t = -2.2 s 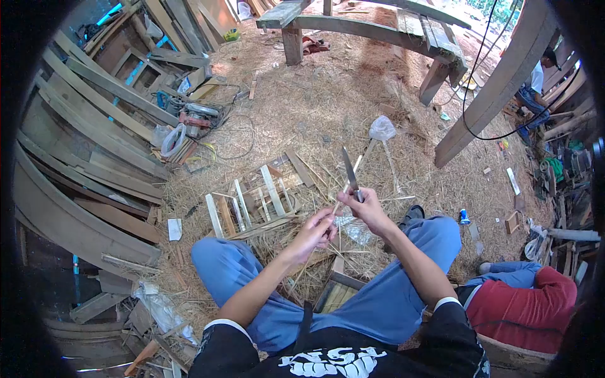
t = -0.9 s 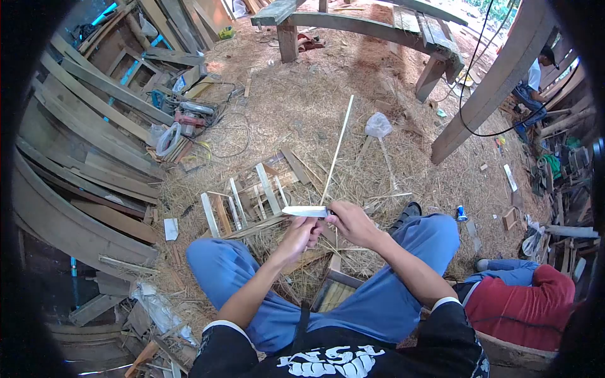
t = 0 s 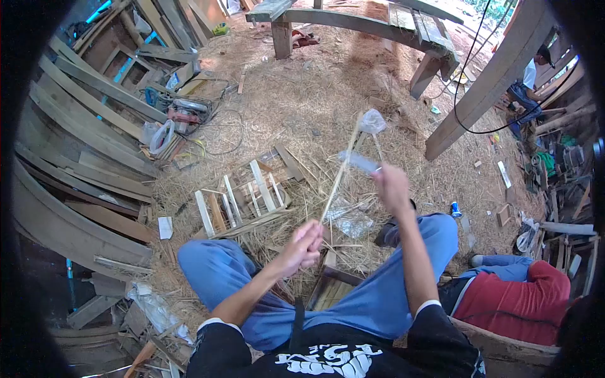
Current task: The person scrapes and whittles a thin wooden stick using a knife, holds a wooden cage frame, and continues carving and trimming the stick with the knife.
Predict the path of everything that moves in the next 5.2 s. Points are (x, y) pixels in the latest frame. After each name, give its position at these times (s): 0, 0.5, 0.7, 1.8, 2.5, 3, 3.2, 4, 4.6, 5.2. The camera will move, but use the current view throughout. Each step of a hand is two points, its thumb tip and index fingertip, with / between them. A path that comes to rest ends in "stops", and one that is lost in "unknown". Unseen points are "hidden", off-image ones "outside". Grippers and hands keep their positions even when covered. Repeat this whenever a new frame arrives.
steel knife with dark handle: (369, 167) (347, 177) (331, 191) (346, 190) (339, 194) (414, 155) (370, 181) (322, 199) (312, 208) (315, 212)
thin wooden stick: (334, 192) (312, 200) (300, 222) (315, 228) (311, 233) (278, 240) (279, 234) (309, 208) (319, 203) (323, 201)
left hand: (319, 226)/(321, 236) (305, 206)/(313, 211) (301, 200)/(311, 200) (316, 222)/(319, 230) (320, 224)/(322, 232) (281, 234)/(287, 241) (281, 221)/(288, 226) (308, 205)/(311, 204) (313, 214)/(319, 217) (318, 216)/(319, 216)
right hand: (370, 173)/(381, 174) (353, 186)/(364, 186) (338, 199)/(350, 196) (353, 196)/(364, 189) (346, 202)/(357, 196) (405, 167)/(412, 171) (376, 187)/(387, 187) (332, 208)/(340, 201) (323, 216)/(331, 210) (324, 220)/(334, 210)

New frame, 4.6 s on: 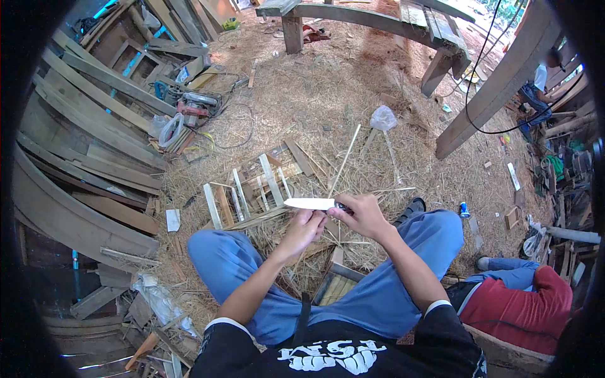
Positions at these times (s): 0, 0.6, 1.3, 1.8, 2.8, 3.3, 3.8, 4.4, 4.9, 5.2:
steel knife with dark handle: (320, 204) (324, 208) (362, 177) (351, 181) (344, 181) (319, 205) (391, 153) (310, 204) (321, 209) (360, 167)
thin wooden stick: (328, 198) (333, 197) (319, 213) (324, 217) (308, 200) (323, 185) (320, 222) (314, 186) (323, 189) (320, 199)
left hand: (322, 210)/(327, 213) (326, 212)/(328, 212) (316, 220)/(323, 225) (323, 222)/(331, 217) (304, 206)/(314, 207) (314, 207)/(320, 208) (320, 230)/(325, 237) (310, 207)/(316, 210) (316, 217)/(321, 214) (313, 216)/(318, 222)
right hand: (331, 212)/(340, 206) (332, 216)/(343, 206) (368, 183)/(372, 196) (356, 191)/(371, 188) (352, 188)/(357, 189) (329, 213)/(339, 205) (395, 163)/(399, 165) (324, 214)/(327, 204) (330, 215)/(340, 203) (365, 176)/(377, 174)

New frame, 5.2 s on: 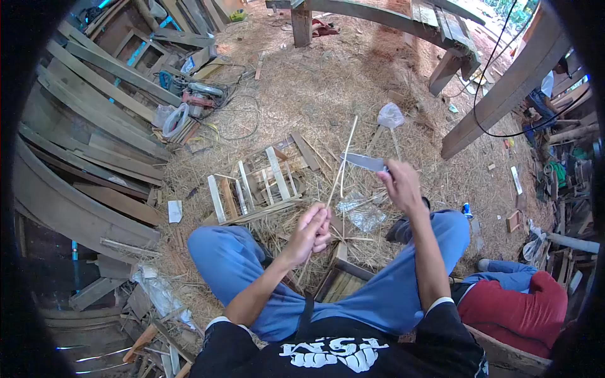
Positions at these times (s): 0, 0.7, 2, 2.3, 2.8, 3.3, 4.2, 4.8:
steel knife with dark handle: (372, 164) (343, 188) (333, 184) (328, 191) (333, 203) (343, 195) (345, 180) (348, 189)
thin wooden stick: (332, 195) (335, 213) (328, 212) (325, 207) (334, 205) (339, 202) (326, 219) (333, 224)
left hand: (323, 212)/(328, 218) (337, 202)/(344, 201) (333, 199)/(336, 198) (327, 201)/(332, 202) (332, 207)/(337, 216) (339, 203)/(342, 211) (332, 208)/(340, 211) (346, 205)/(353, 207)
right hand: (376, 173)/(387, 172) (352, 198)/(361, 190) (344, 194)/(350, 190) (344, 201)/(344, 191) (346, 214)/(347, 202) (356, 202)/(362, 191) (356, 191)/(363, 181) (360, 201)/(367, 189)

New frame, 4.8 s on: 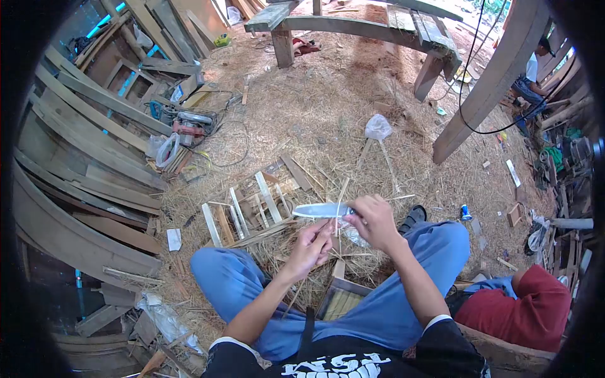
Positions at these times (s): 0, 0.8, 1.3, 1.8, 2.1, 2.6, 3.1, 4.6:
steel knife with dark handle: (331, 210) (364, 186) (319, 220) (306, 223) (301, 228) (316, 227) (329, 232) (318, 223)
thin wooden stick: (319, 246) (298, 244) (316, 234) (308, 237) (302, 241) (316, 239) (322, 243) (316, 237)
left hand: (330, 226)/(339, 227) (303, 222)/(313, 218) (318, 220)/(324, 223) (309, 225)/(316, 225) (306, 230)/(309, 226) (320, 230)/(326, 234) (332, 238)/(335, 228) (320, 228)/(325, 234)
right hand: (344, 220)/(350, 208) (374, 196)/(379, 192) (333, 227)/(335, 218) (322, 230)/(323, 220) (317, 236)/(321, 224) (330, 234)/(333, 222) (341, 240)/(348, 228) (331, 230)/(338, 215)

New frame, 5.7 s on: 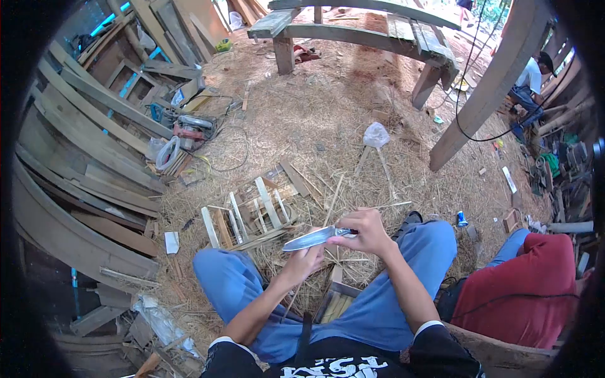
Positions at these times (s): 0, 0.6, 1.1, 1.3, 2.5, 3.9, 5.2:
steel knife with dark handle: (320, 236) (336, 214) (313, 228) (324, 222) (392, 157) (325, 221) (316, 223)
thin wooden stick: (316, 246) (294, 244) (312, 240) (314, 241) (297, 250) (302, 234) (306, 235)
left hand: (322, 239)/(326, 242) (294, 234)/(301, 239) (314, 233)/(318, 237) (319, 231)/(323, 237) (306, 234)/(312, 244) (304, 224)/(310, 231) (308, 229)/(312, 231)
right hand: (330, 239)/(340, 227) (344, 222)/(353, 217) (325, 234)/(334, 223) (335, 228)/(343, 215) (395, 170)/(397, 175) (332, 228)/(340, 223) (327, 232)/(337, 223)

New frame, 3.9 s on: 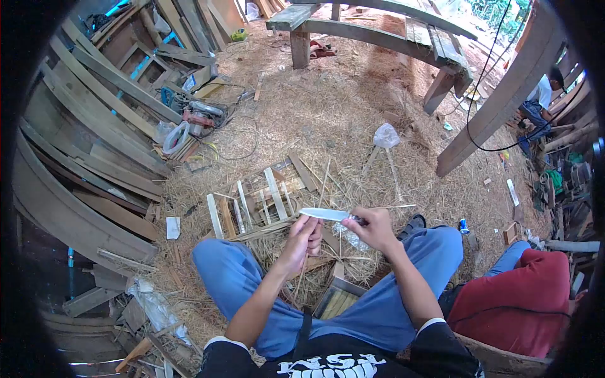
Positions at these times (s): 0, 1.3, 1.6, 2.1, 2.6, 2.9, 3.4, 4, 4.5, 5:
steel knife with dark handle: (336, 215) (328, 217) (323, 218) (333, 235) (424, 155) (359, 198) (339, 206) (336, 215) (353, 201) (332, 212)
thin wooden stick: (313, 227) (316, 228) (314, 233) (318, 247) (316, 249) (311, 227) (324, 221) (323, 234) (311, 232) (317, 240)
left hand: (315, 217)/(320, 224) (319, 222)/(323, 224) (323, 224)/(326, 228) (331, 241)/(333, 242) (328, 247)/(337, 249) (312, 220)/(316, 205) (330, 211)/(335, 196) (326, 227)/(333, 217) (322, 217)/(327, 205) (325, 228)/(333, 222)
right hand: (342, 223)/(350, 218) (338, 226)/(348, 218) (333, 228)/(341, 218) (342, 243)/(354, 231) (416, 170)/(424, 180) (363, 209)/(375, 206) (344, 216)/(355, 212) (344, 223)/(358, 214) (358, 208)/(379, 206) (339, 222)/(355, 216)

